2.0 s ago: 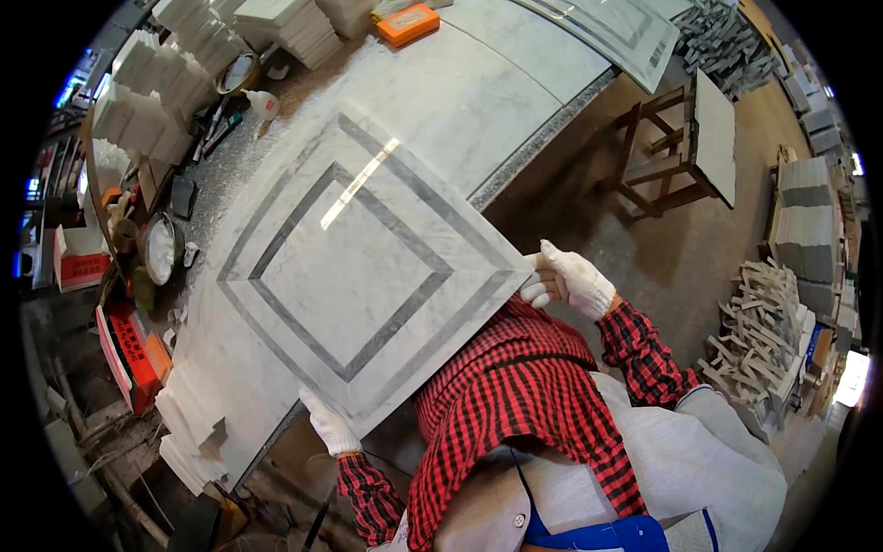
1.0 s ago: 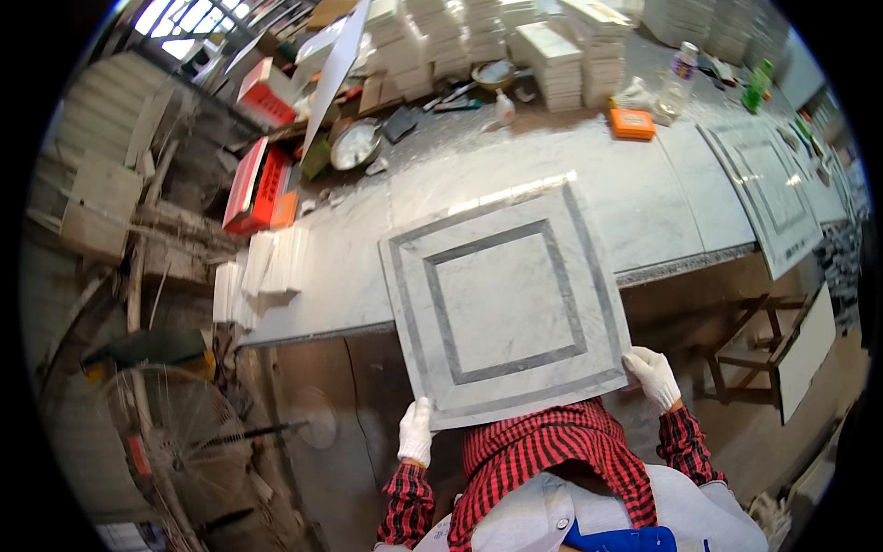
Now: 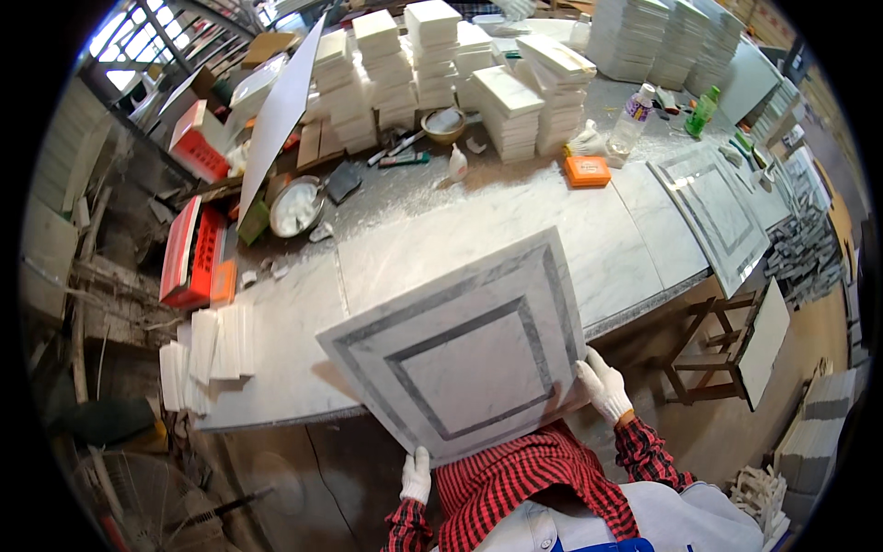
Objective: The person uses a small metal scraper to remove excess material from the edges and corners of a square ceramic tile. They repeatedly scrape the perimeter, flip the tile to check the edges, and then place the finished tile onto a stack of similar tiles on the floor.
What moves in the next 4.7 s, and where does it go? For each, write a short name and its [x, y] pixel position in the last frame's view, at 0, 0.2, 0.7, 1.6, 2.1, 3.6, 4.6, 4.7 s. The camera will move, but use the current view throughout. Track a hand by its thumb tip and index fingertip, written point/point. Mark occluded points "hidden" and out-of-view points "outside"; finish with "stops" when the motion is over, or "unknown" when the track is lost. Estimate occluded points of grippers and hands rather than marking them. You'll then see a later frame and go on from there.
square marble tile with grey inlay borders: [472, 367] [471, 375] [476, 379] [433, 395] [401, 401] [437, 400] [489, 372] [485, 374]
left hand: [420, 448]/[417, 444] [422, 452]/[420, 448] [431, 458]/[424, 451] [381, 450]/[394, 457] [362, 458]/[358, 473] [392, 461]/[404, 485] [384, 327]/[359, 312] [404, 306]/[387, 309]
right hand: [580, 363]/[583, 352] [578, 360]/[583, 356] [585, 295]/[590, 274] [571, 397]/[568, 388] [563, 407]/[560, 404] [583, 407]/[576, 400] [601, 377]/[595, 381] [600, 375]/[596, 379]

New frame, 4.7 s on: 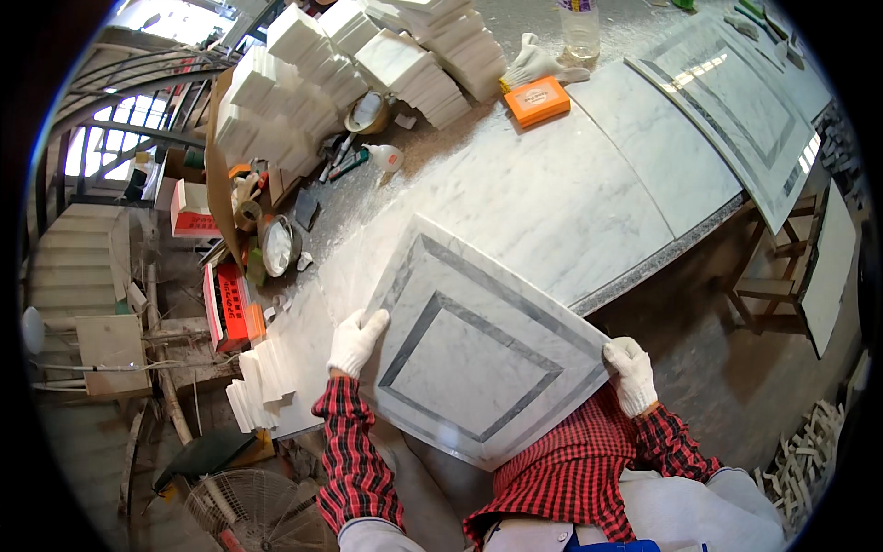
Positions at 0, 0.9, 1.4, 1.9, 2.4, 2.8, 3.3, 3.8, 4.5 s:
square marble tile with grey inlay borders: [466, 366] [461, 347] [461, 341] [452, 335] [425, 338] [433, 336] [434, 339] [433, 341] [480, 351]
small metal scraper blade: hidden [292, 255] [292, 255] [292, 253] [303, 233] [332, 301] [326, 345] [348, 338] [423, 294]
left hand: [379, 314]/[373, 314] [387, 381]/[407, 377] [411, 374]/[412, 384] [400, 368]/[396, 367] [372, 334]/[383, 330] [360, 349]/[373, 343] [358, 353]/[367, 346] [352, 358]/[368, 348] [359, 373]/[362, 370]
right hand: [608, 348]/[607, 351] [518, 177]/[532, 174] [519, 188]/[538, 166] [277, 257]/[288, 238] [295, 242]/[303, 233] [297, 287]/[312, 291] [292, 319]/[304, 324] [312, 307]/[324, 313] [394, 249]/[404, 259]

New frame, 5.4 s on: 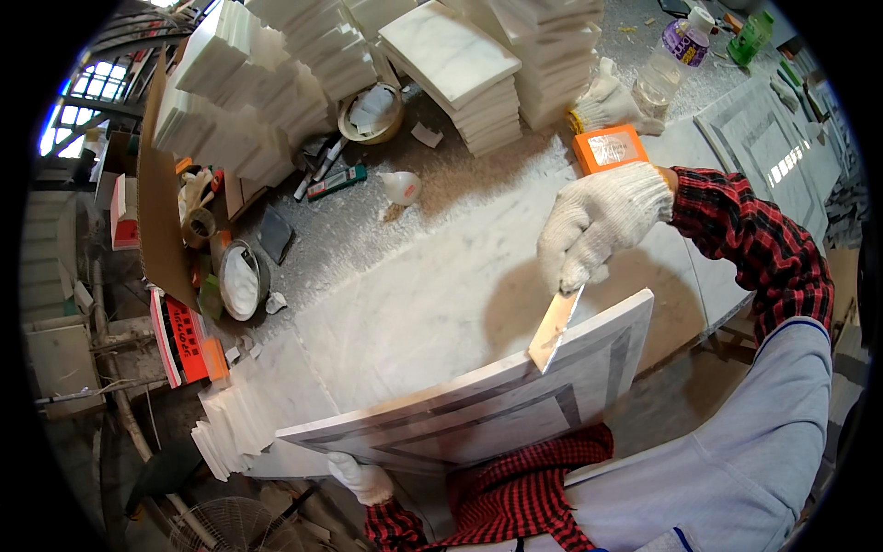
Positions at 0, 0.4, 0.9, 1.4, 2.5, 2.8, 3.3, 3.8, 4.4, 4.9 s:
square marble tile with grey inlay borders: [483, 426] [485, 420] [485, 415] [486, 414] [505, 407] [509, 410] [484, 402] [517, 380] [509, 377] [490, 393]
small metal scraper blade: [553, 328] [629, 285] [646, 297] [565, 257] [311, 377] [298, 367] hidden hidden hidden hidden
left hand: [328, 453]/[346, 436] [329, 451]/[339, 432] [326, 446]/[344, 434] [327, 429]/[337, 422] [331, 399]/[331, 381] [327, 401]/[329, 381] [383, 473]/[387, 450] [447, 480]/[437, 468] [454, 491]/[457, 480] [430, 496]/[438, 482]
right hand: [571, 291]/[561, 294] [637, 252]/[625, 253] [653, 264]/[640, 262] [602, 232]/[595, 237] [293, 412]/[309, 397] [280, 402]/[291, 381] [285, 307]/[270, 284] [253, 249]/[248, 252] [405, 330]/[364, 320] [505, 480]/[496, 457]

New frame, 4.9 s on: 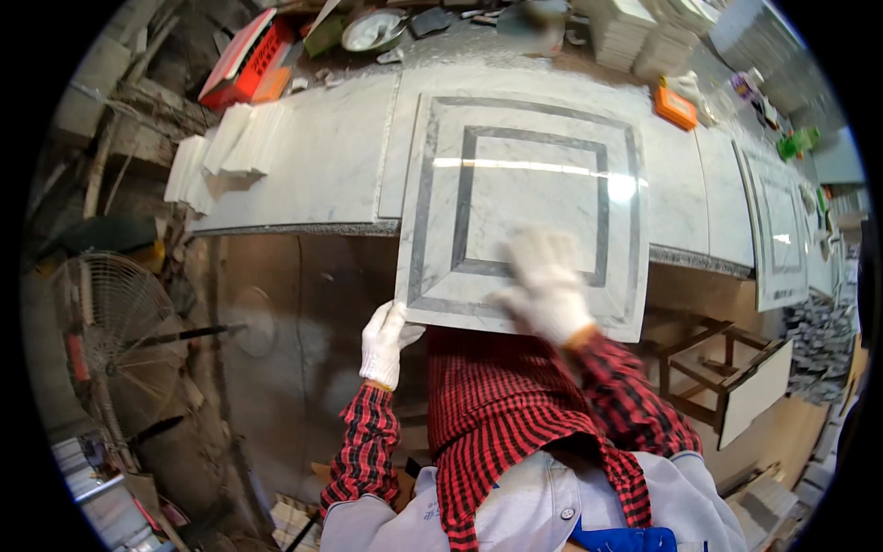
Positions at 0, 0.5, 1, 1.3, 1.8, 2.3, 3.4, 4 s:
square marble tile with grey inlay borders: [533, 207] [531, 203] [537, 187] [537, 188] [538, 186] [542, 188] [568, 167] [557, 175]
thin white cardboard sheet: [324, 14] [324, 14] [324, 14] [324, 14] outside [229, 9] [324, 367] [481, 303]
left hand: [398, 304]/[409, 302] [381, 349]/[395, 337] [400, 286]/[420, 286] [325, 170]/[333, 165] outside [237, 183]/[256, 163] [378, 447]/[385, 432] [588, 342]/[584, 329]
right hand: [506, 301]/[518, 257] [576, 369]/[570, 356] [627, 313]/[613, 317] [669, 302]/[647, 299] [642, 268]/[640, 282] [638, 268]/[626, 277] [627, 258]/[573, 248] [601, 275]/[559, 268]

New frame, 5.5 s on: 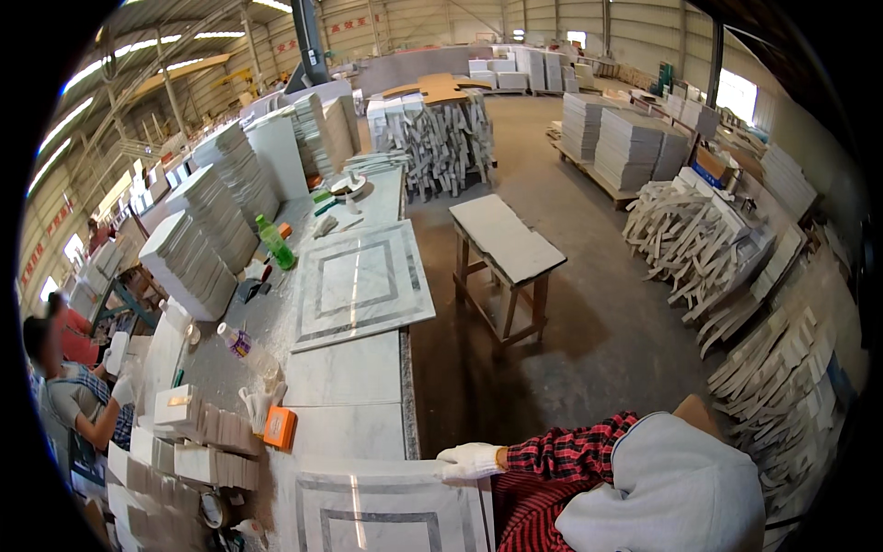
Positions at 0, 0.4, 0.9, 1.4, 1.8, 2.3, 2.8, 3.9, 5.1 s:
square marble tile with grey inlay borders: [379, 531] [395, 521] [395, 535] [399, 541] [396, 537] [398, 531] [399, 535] [376, 549] [450, 455]
left hand: outside outside outside outside outside [338, 551]/outside [302, 456]/[295, 460] outside [427, 551]/[423, 545]
right hand: [440, 475]/[443, 468] [440, 476]/[442, 469] [452, 463]/[440, 449] [484, 416]/[471, 440] [472, 411]/[467, 437] [469, 406]/[457, 434] [454, 426]/[449, 451] [425, 474]/[429, 477] [478, 363]/[475, 356]

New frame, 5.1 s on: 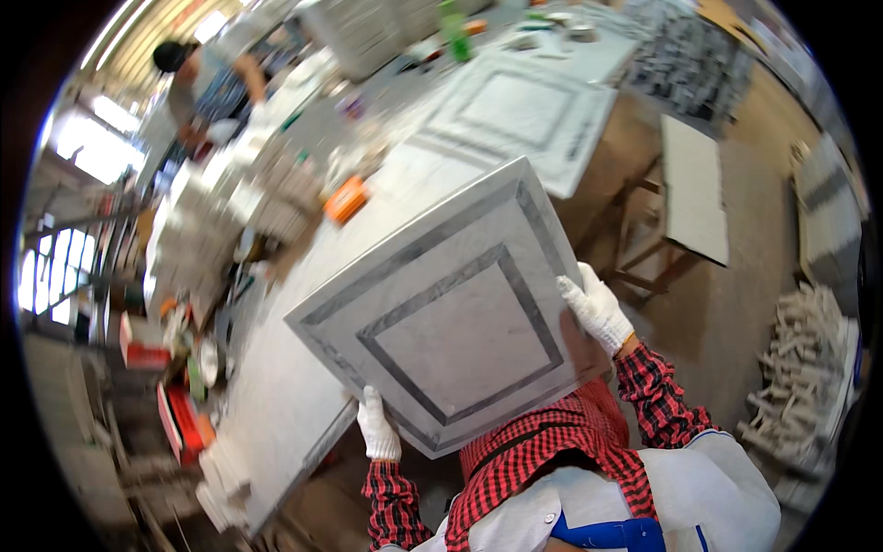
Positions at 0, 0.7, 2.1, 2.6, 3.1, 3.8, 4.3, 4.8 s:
square marble tile with grey inlay borders: [459, 334] [746, 260] [830, 202] [847, 227] [853, 233] [855, 223] [853, 225] hidden
left hand: [368, 389]/[376, 379] [690, 213]/[679, 227] [818, 163]/[811, 166] [844, 188]/[838, 189] [849, 200]/[845, 199] [851, 201]/[847, 201] [850, 198]/[846, 198] [860, 218]/[857, 219]
right hand: [558, 283]/[567, 271] [789, 295]/[786, 306] [845, 236]/[840, 243] [855, 267]/[846, 276] [861, 268]/[853, 277] unknown

